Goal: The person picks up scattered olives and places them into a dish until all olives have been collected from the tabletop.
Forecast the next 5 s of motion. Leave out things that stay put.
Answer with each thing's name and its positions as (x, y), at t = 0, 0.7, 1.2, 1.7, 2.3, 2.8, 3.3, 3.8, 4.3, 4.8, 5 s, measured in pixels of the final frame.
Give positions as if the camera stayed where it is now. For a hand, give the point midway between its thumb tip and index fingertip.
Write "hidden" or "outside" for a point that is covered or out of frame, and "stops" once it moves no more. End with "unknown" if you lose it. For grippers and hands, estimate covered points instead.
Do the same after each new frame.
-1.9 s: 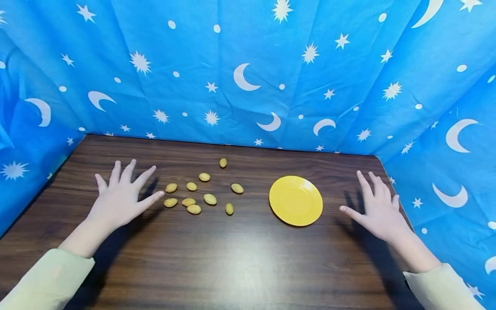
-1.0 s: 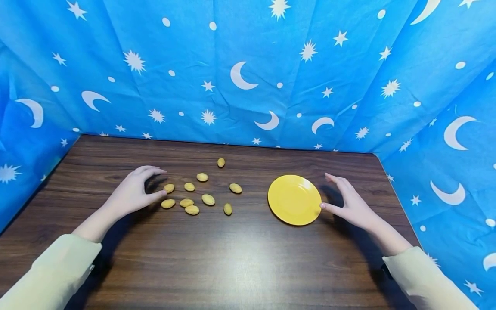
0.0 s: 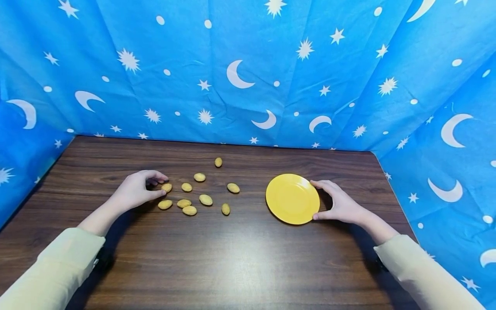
yellow-green olive: (167, 188) (167, 187) (184, 180) (211, 178) (247, 186) (269, 189) (284, 198) (284, 204) stops
left hand: (159, 184) (160, 186) (176, 180) (203, 178) (236, 186) (258, 189) (273, 198) (274, 203) (272, 199) (253, 189) (241, 186)

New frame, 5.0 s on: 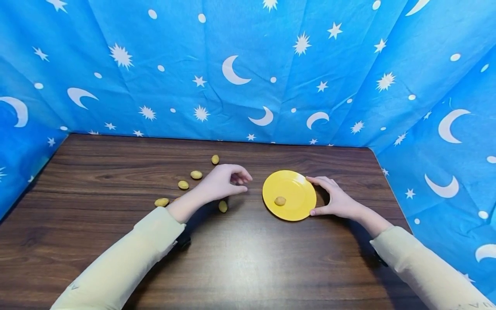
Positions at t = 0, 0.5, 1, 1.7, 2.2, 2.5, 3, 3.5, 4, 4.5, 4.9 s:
yellow-green olive: (162, 202) (162, 202) (162, 202) (162, 202) (162, 202) (162, 202) (163, 202) (174, 196) (198, 188) (222, 185) (243, 185)
left hand: (238, 184) (209, 182) (181, 187) (162, 192) (158, 198) (157, 201) (158, 201) (168, 195) (191, 188) (213, 185) (234, 186)

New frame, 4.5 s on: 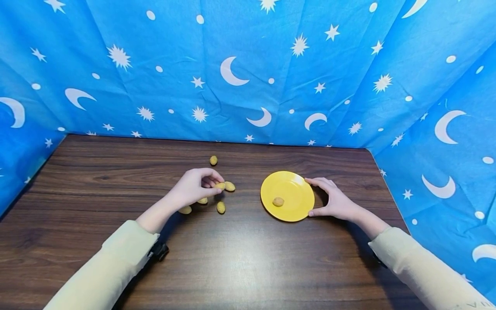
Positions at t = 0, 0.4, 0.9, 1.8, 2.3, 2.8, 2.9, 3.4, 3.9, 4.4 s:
yellow-green olive: (220, 186) (241, 186) (259, 186) (272, 193) stops
left hand: (212, 186) (232, 187) (252, 187) (262, 193) (263, 193) (258, 190) (254, 190) (229, 185) (204, 184) (187, 190)

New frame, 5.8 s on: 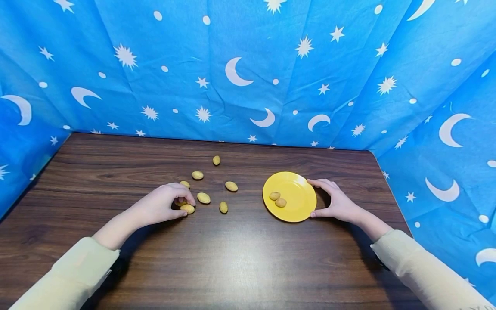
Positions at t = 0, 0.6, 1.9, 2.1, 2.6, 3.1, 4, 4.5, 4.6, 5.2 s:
yellow-green olive: (188, 208) (190, 206) (232, 188) (240, 187) (259, 184) (272, 183) (274, 188) stops
left hand: (182, 208) (184, 205) (225, 188) (232, 187) (252, 184) (264, 184) (265, 187) (265, 187) (264, 186) (243, 175)

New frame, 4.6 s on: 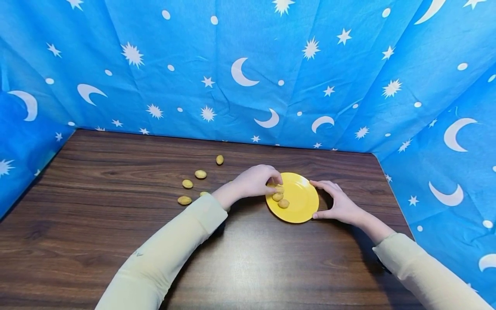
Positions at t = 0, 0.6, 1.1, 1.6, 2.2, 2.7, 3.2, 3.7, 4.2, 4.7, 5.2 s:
yellow-green olive: (184, 201) (184, 201) (184, 201) (184, 201) (184, 201) (184, 201) (185, 200) (190, 195) (207, 190) (223, 188) (245, 188)
left hand: (267, 187) (247, 175) (223, 170) (199, 174) (182, 185) (179, 196) (178, 199) (183, 194) (198, 188) (214, 187) (236, 186)

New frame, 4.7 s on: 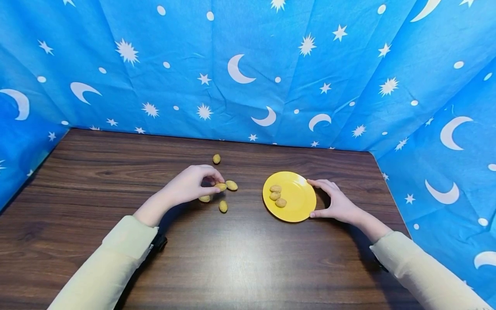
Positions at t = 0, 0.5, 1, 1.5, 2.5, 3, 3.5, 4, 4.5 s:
yellow-green olive: (220, 187) (242, 187) (262, 191) (281, 198) (290, 206) stops
left hand: (211, 186) (233, 185) (254, 190) (271, 197) (280, 206) (280, 205) (274, 199) (258, 190) (234, 186)

